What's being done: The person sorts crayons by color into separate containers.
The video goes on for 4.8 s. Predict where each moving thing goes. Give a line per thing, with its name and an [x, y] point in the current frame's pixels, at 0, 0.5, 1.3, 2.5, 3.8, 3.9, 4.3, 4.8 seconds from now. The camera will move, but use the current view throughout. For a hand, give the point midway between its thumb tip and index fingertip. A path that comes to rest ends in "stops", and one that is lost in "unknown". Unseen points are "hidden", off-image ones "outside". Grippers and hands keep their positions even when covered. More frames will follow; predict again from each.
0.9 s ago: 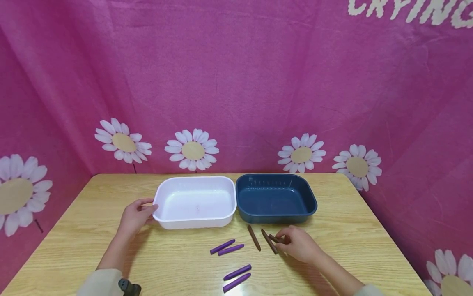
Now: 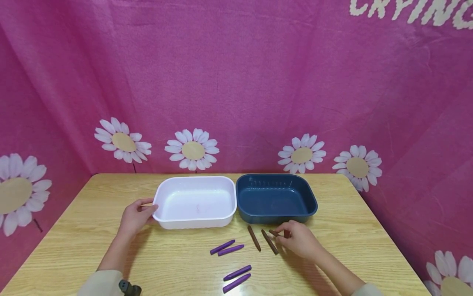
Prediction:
brown crayon: [279, 236] [275, 228] [254, 215] [223, 207] [207, 216] stops
right hand: [277, 232] [273, 225] [251, 214] [224, 206] [211, 209] [211, 209] [212, 204] [221, 201]

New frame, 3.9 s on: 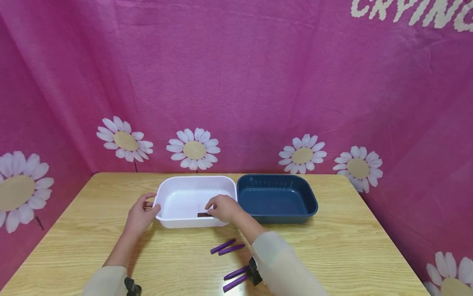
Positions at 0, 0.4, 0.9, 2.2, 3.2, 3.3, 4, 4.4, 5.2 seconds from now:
brown crayon: [270, 242] [270, 242] [270, 242] [270, 242] [267, 240] [267, 239] [255, 228] [244, 219] [220, 205]
right hand: [211, 208] [213, 203] [222, 200] [264, 230] [267, 234] [266, 233] [254, 222] [245, 214] [221, 200]

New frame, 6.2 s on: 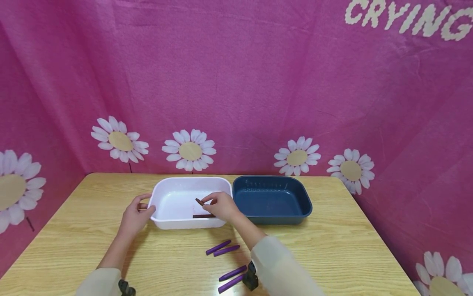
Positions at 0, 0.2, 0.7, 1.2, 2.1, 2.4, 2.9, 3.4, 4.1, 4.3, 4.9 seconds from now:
brown crayon: [205, 206] [204, 207] [199, 217] stops
right hand: [206, 202] [206, 203] [205, 204] [208, 201] [220, 199] [226, 204] [237, 216] [248, 224] [252, 232] [252, 232] [249, 233]

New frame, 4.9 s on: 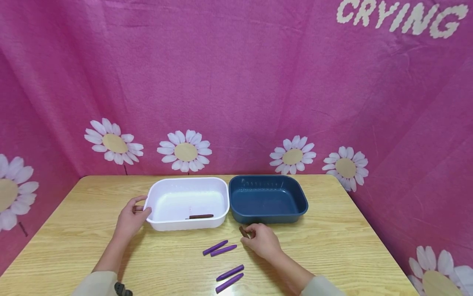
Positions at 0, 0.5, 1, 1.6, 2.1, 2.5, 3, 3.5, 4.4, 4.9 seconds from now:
brown crayon: [247, 237] [246, 236] [242, 234] [239, 224] [232, 218] [226, 213] [217, 207] [210, 206] [204, 209] [199, 212]
right hand: [246, 233] [246, 233] [243, 229] [240, 221] [233, 216] [227, 210] [218, 205] [212, 203] [206, 205] [202, 209]

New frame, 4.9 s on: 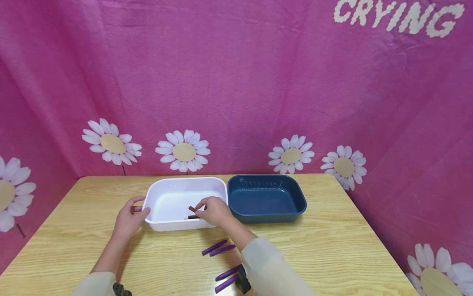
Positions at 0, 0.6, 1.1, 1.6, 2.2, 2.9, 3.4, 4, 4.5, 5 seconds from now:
left hand: [154, 200] [155, 200] [154, 201] [155, 201] [156, 200] [154, 200] [148, 202] [145, 210] [158, 216] [176, 223]
right hand: [201, 208] [202, 204] [211, 197] [228, 192] [249, 191] [274, 188] [296, 187] [304, 191] [301, 192] [300, 193]

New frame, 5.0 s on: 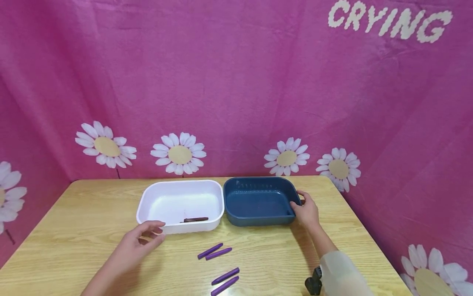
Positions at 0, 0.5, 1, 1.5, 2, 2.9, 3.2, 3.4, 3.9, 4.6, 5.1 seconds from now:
purple crayon: [210, 251] [210, 251] [210, 251] [210, 251] [212, 249] [209, 248] [209, 245] [213, 242] [225, 228] [232, 214] [240, 208]
left hand: [172, 226] [188, 230] [205, 240] [212, 247] [218, 244] [210, 247] [211, 244] [214, 241] [224, 228] [232, 214] [239, 208]

